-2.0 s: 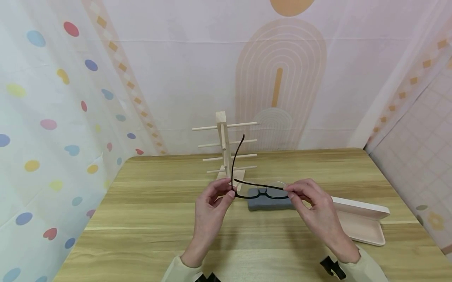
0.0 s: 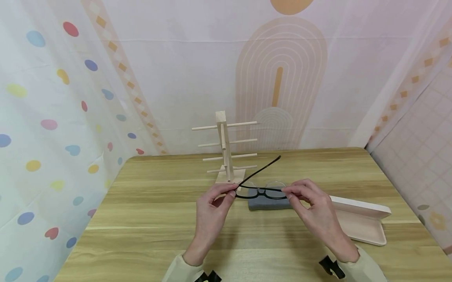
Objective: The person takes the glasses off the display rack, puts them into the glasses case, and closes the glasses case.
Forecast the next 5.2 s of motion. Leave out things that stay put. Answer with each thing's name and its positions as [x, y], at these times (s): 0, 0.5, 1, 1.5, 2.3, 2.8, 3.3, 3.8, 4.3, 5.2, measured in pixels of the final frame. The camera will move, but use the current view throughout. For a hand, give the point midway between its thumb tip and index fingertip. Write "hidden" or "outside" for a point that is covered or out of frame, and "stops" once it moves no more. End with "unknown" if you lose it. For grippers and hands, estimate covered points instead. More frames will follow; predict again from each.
black-framed glasses: [261, 193] [263, 193] [263, 194] [267, 196] [283, 202] [297, 207] [310, 208] [323, 210] [335, 213] [348, 218]
left hand: [226, 188] [228, 190] [229, 192] [234, 194] [248, 196] [260, 197] [271, 198] [283, 200] [295, 203] [307, 205]
right hand: [275, 194] [276, 193] [276, 195] [279, 194] [297, 201] [311, 202] [324, 203] [337, 205] [349, 208] [364, 217]

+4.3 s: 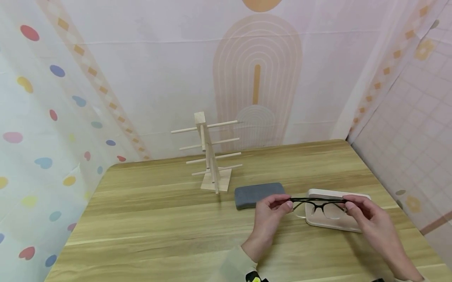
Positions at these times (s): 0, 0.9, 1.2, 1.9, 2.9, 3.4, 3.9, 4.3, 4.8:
black-framed glasses: [319, 207] [332, 210] [335, 211] stops
left hand: [280, 200] [292, 200] [296, 201] [297, 203] [297, 207] [298, 207] [293, 200] [296, 190] [300, 188]
right hand: [333, 200] [347, 208] [349, 209] [349, 210] [351, 211] [350, 210] [368, 201] [355, 195] [349, 193]

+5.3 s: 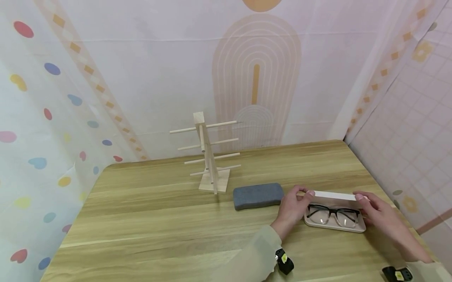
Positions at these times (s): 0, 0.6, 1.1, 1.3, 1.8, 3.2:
left hand: [300, 192] [301, 197] [302, 205] [302, 207] [301, 210] [300, 213]
right hand: [344, 194] [342, 199] [344, 205] [343, 207] [344, 210] [343, 213]

